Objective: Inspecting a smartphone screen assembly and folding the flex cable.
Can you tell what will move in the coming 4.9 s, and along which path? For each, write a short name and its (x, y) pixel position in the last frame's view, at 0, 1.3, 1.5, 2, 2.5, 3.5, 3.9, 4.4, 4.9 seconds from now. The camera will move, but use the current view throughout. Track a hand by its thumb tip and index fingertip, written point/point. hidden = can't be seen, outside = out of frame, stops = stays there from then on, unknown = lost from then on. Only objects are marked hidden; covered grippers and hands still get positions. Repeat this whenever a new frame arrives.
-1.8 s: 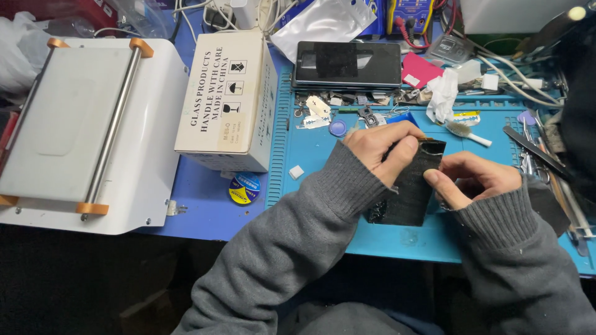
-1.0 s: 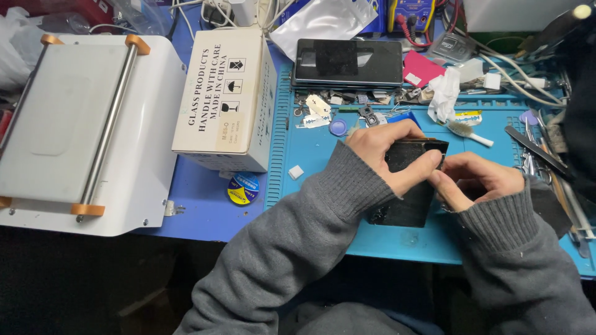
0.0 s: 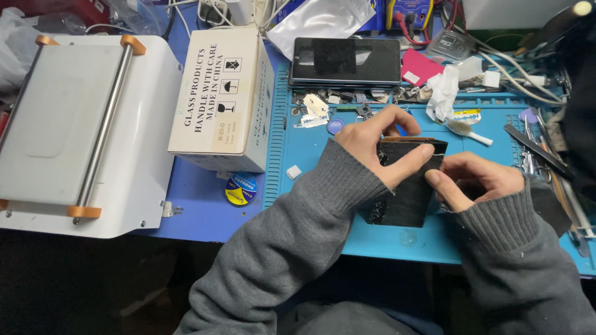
left hand: (425, 150)/(416, 145) (433, 148)/(425, 148) (423, 144)/(420, 147) (413, 143)/(425, 137) (428, 143)/(417, 146) (422, 150)/(413, 146) (427, 155)/(416, 154) (417, 152)/(412, 154) (412, 127)/(412, 145)

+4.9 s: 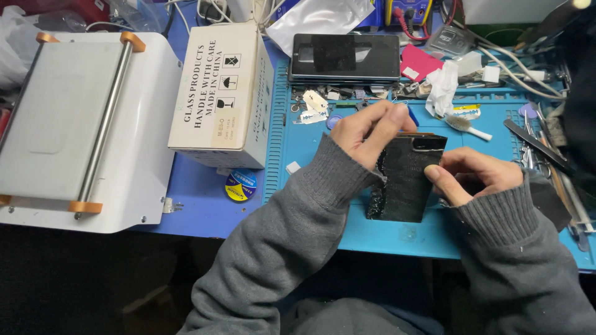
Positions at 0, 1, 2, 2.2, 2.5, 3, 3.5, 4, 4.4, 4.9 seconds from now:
left hand: (413, 119)/(412, 138) (426, 140)/(409, 141) (421, 142)/(406, 144) (413, 141)/(407, 143) (405, 145)/(407, 143) (418, 143)/(408, 145) (404, 145)/(409, 142) (414, 140)/(410, 142) (406, 143)/(409, 140) (427, 145)/(415, 143)

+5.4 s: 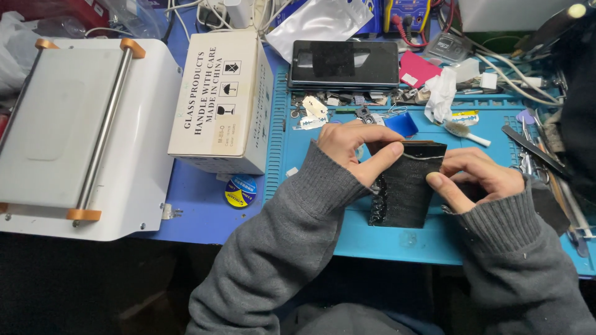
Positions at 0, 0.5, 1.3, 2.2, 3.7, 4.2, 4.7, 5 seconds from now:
black smartphone screen assembly: (405, 184) (407, 184) (406, 183) (409, 184) (406, 185) (410, 186) (406, 183) (413, 172)
left hand: (400, 146)/(402, 145) (419, 147)/(405, 152) (426, 154)/(411, 145) (418, 156)/(409, 152) (407, 145)/(396, 147) (414, 151)/(405, 150) (417, 150)/(411, 144) (383, 132)/(385, 129)
right hand: (433, 175)/(435, 175) (432, 175)/(441, 179) (432, 173)/(440, 178) (434, 176)/(440, 180) (435, 175)/(434, 172) (436, 168)/(437, 151) (421, 171)/(431, 155) (422, 165)/(435, 157)

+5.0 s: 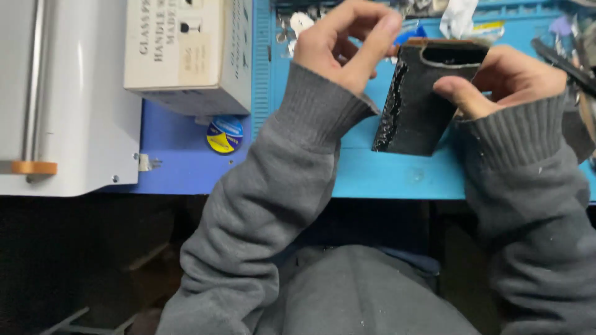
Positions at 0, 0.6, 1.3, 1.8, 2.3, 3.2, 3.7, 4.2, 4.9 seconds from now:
black smartphone screen assembly: (425, 96) (419, 111) (421, 103) (417, 103) (417, 106) (421, 104) (419, 105) (425, 103) (418, 106)
left hand: (397, 32)/(398, 32) (417, 66)/(418, 69) (418, 23)/(422, 55) (412, 55)/(411, 58) (404, 44)/(424, 21) (416, 70)/(424, 43) (419, 51)/(405, 63) (424, 61)/(423, 31) (408, 57)/(403, 55)
right hand: (437, 85)/(454, 75) (429, 94)/(449, 82) (424, 92)/(439, 81) (424, 87)/(444, 92) (423, 92)/(445, 94) (426, 89)/(444, 89) (429, 87)/(454, 98) (433, 86)/(445, 85) (428, 87)/(451, 101)

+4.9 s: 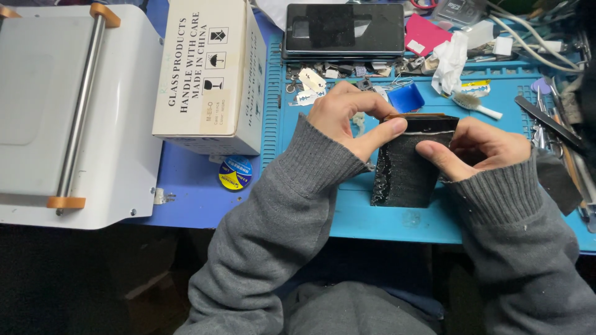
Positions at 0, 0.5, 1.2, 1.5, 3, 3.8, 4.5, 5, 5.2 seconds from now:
left hand: (401, 123)/(397, 120) (396, 115)/(400, 106) (405, 120)/(394, 124) (399, 122)/(398, 118) (410, 118)/(393, 121) (393, 102)/(397, 106) (397, 122)/(396, 124) (376, 106)/(394, 104) (404, 112)/(398, 104)
right hand: (421, 144)/(442, 156) (427, 143)/(438, 143) (425, 144)/(438, 145) (426, 144)/(439, 148) (429, 145)/(437, 138) stops

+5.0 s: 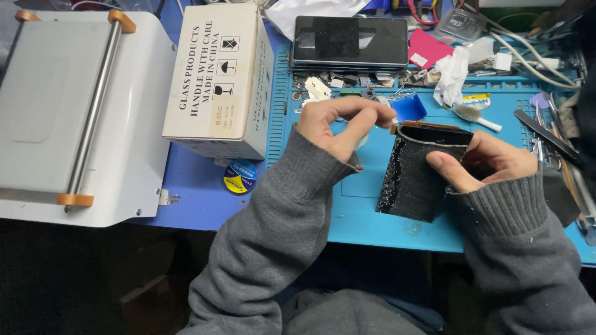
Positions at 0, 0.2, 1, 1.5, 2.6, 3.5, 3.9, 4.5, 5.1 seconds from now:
black smartphone screen assembly: (421, 171) (421, 171) (420, 172) (421, 171) (414, 169) (409, 166) stops
left hand: (378, 116)/(395, 115) (404, 123)/(399, 115) (382, 127)/(396, 125) (403, 125)/(395, 136) (398, 140)/(398, 140) (402, 138)/(404, 127) (401, 146)/(406, 128) (389, 124)/(386, 125) (394, 139)/(389, 109)
right hand: (432, 154)/(440, 154) (432, 154)/(438, 150) (431, 155)/(440, 155) (432, 155)/(440, 152) (420, 153)/(434, 149) (425, 156)/(454, 127) (415, 133)/(423, 132) (409, 142)/(426, 136) (404, 129)/(418, 133)

